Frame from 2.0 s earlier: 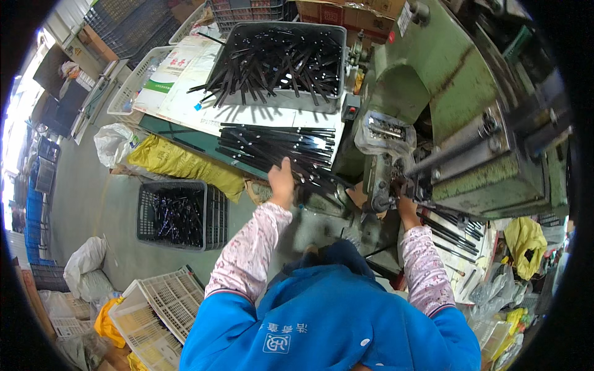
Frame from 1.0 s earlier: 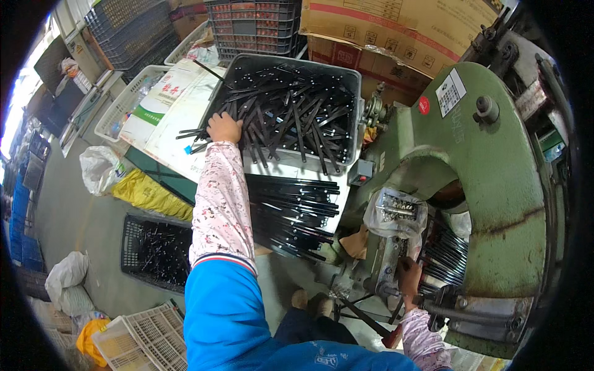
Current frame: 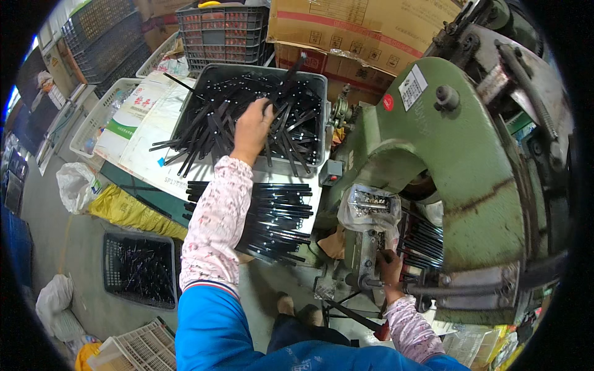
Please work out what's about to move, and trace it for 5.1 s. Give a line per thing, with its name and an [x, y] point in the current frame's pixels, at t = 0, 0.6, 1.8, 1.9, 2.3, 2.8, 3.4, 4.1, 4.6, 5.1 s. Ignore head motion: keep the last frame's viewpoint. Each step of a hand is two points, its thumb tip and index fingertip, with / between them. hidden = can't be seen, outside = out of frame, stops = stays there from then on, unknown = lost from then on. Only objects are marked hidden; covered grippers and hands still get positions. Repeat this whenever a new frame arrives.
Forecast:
black riveted folding linkage: [266, 109] [364, 301] [372, 317] [372, 317] [375, 316] [370, 307] [362, 295] [371, 281] [317, 284] [329, 275]
black metal rod: hidden [435, 301] [435, 298] [437, 297] [457, 315] [450, 321] [445, 320] [400, 298] [371, 318] [395, 304]
left hand: [270, 111]/[264, 106] [366, 267]/[365, 271] [349, 319]/[342, 322] [355, 314]/[350, 315] [346, 293]/[342, 289] [341, 304]/[336, 306] [377, 308]/[379, 309] [384, 300]/[381, 303] [330, 286]/[332, 281] [326, 268]/[330, 264]
right hand: [378, 254]/[380, 253] [379, 267]/[378, 267] [406, 292]/[407, 288] [408, 292]/[407, 285] [377, 299]/[379, 290] [384, 290]/[387, 281] [384, 281]/[387, 271] [391, 293]/[393, 287] [361, 252]/[364, 246] [388, 261]/[382, 256]

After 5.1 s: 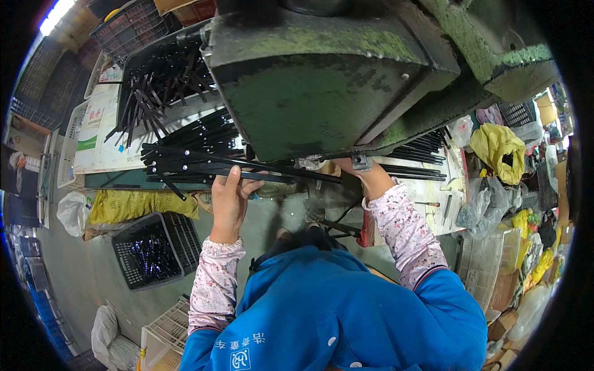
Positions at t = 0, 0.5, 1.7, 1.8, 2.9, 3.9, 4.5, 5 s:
black riveted folding linkage: [237, 171] [235, 169] [224, 162] [223, 162] [235, 173] [228, 179] [241, 177] [244, 212]
black metal rod: [410, 177] [410, 177] [410, 177] [410, 177] [404, 177] [248, 181] [259, 179] [252, 209]
left hand: [235, 166]/[245, 163] [236, 167]/[244, 166] [259, 164]/[256, 162] [259, 162]/[256, 158] [262, 178]/[266, 178] [270, 185]/[268, 176] [250, 169]/[243, 173] [253, 210]/[261, 202]
right hand: [325, 150]/[318, 147] [306, 179]/[307, 163] [311, 157]/[312, 145] [311, 156]/[312, 144] [361, 177]/[363, 172] [314, 167]/[309, 155] [315, 152]/[315, 136] [311, 147]/[317, 138]

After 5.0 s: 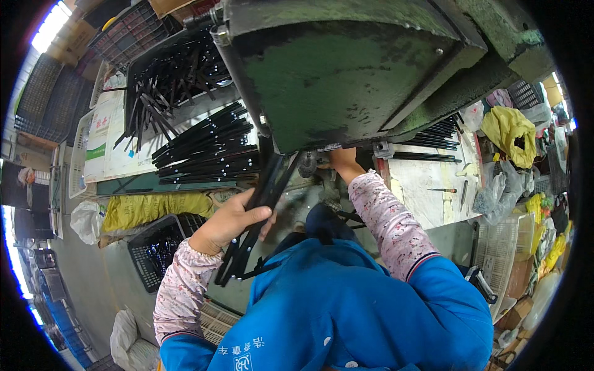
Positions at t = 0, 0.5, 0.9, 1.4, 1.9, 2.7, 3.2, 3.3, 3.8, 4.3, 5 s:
black riveted folding linkage: [260, 209] [263, 172] [256, 164] [253, 171] [256, 165] [260, 170] [209, 169] [208, 172] [208, 172] [208, 172] hidden
black riveted folding linkage: hidden hidden hidden hidden hidden hidden [161, 121] [161, 121] [153, 128] [239, 190] [313, 172]
left hand: [270, 207]/[277, 198] [248, 134]/[251, 129] [259, 157]/[256, 147] [271, 172]/[260, 163] [271, 161]/[265, 154] [262, 162]/[264, 163] [212, 153]/[215, 163] [197, 147]/[199, 158] [152, 136]/[160, 137] [249, 205]/[258, 204] [292, 146]/[294, 143]
right hand: [324, 139]/[328, 129] [335, 149]/[334, 141] [316, 164]/[315, 148] [327, 166]/[317, 157] [322, 164]/[325, 155] [333, 140]/[331, 127] [344, 136]/[344, 130] [342, 136]/[343, 131] [346, 134]/[345, 122] [288, 205]/[286, 198] [329, 181]/[329, 174]

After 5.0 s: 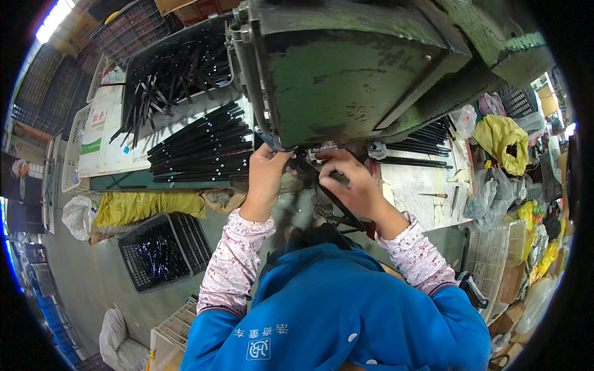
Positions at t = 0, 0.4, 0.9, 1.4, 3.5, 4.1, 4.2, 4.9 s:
black riveted folding linkage: [308, 172] [300, 190] [306, 201] [324, 206] [305, 184] [272, 177] [260, 174] [242, 162]
black metal rod: [413, 165] [413, 165] [407, 165] [369, 165] [371, 172] [284, 170] [265, 165] [246, 150]
left hand: [289, 146]/[291, 144] [281, 159]/[283, 159] [240, 169]/[243, 171] [299, 183]/[297, 175] [343, 197]/[350, 208] [297, 181]/[299, 188] [273, 178]/[276, 187] [249, 160]/[256, 158]
right hand: [324, 181]/[324, 174] [301, 154]/[303, 149] [382, 162]/[380, 157] [336, 179]/[323, 167] [319, 166]/[320, 154] [328, 159]/[328, 145] [324, 153]/[326, 143] [336, 151]/[337, 140]

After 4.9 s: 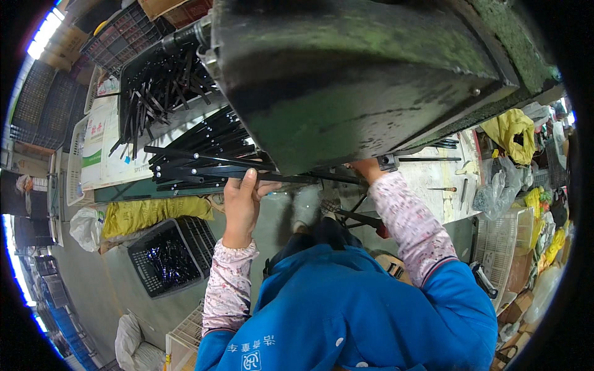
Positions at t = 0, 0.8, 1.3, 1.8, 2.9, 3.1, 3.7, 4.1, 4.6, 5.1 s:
black riveted folding linkage: [243, 171] [238, 173] [239, 173] [244, 176] [243, 175] [243, 175] [244, 171] [241, 174] [245, 202] [249, 182]
black metal rod: [424, 159] [424, 159] [424, 159] [424, 159] [400, 163] [362, 186] [260, 180] [252, 181] [255, 206] hidden
left hand: [250, 169]/[258, 165] [250, 170]/[257, 166] [252, 170]/[259, 171] [280, 174]/[284, 171] [298, 187]/[303, 184] [330, 200]/[330, 185] [283, 200]/[281, 195] [286, 174]/[287, 162] [265, 184]/[265, 194] [258, 176]/[263, 164]
right hand: [341, 148]/[341, 136] [335, 161]/[328, 144] [336, 155]/[327, 136] [358, 145]/[363, 129] [360, 174]/[355, 164] [315, 205]/[307, 198] [332, 166]/[330, 153] [329, 157]/[329, 143] [328, 147]/[328, 136] [322, 153]/[326, 134]

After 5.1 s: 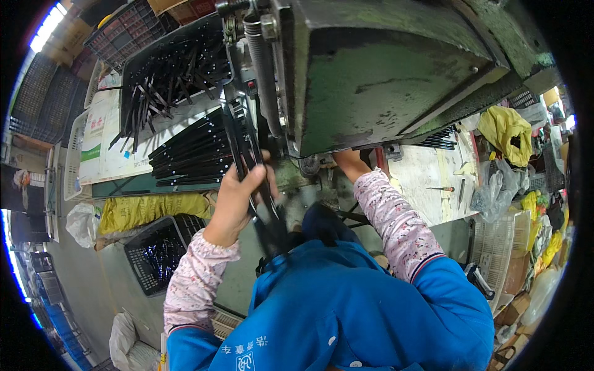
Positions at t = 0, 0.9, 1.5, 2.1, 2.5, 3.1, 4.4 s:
black riveted folding linkage: [252, 176] [283, 167] [264, 169] [262, 165] [270, 163] [272, 167] [211, 173]
left hand: [263, 168]/[268, 158] [277, 137]/[275, 128] [278, 164]/[269, 155] [278, 164]/[269, 156] [280, 155]/[281, 156] [259, 154]/[267, 163] [157, 86]/[149, 87]
right hand: [323, 151]/[327, 133] [333, 148]/[329, 135] [322, 177]/[321, 153] [323, 168]/[324, 155] [322, 164]/[324, 146] [338, 138]/[335, 128] [356, 147]/[354, 134]

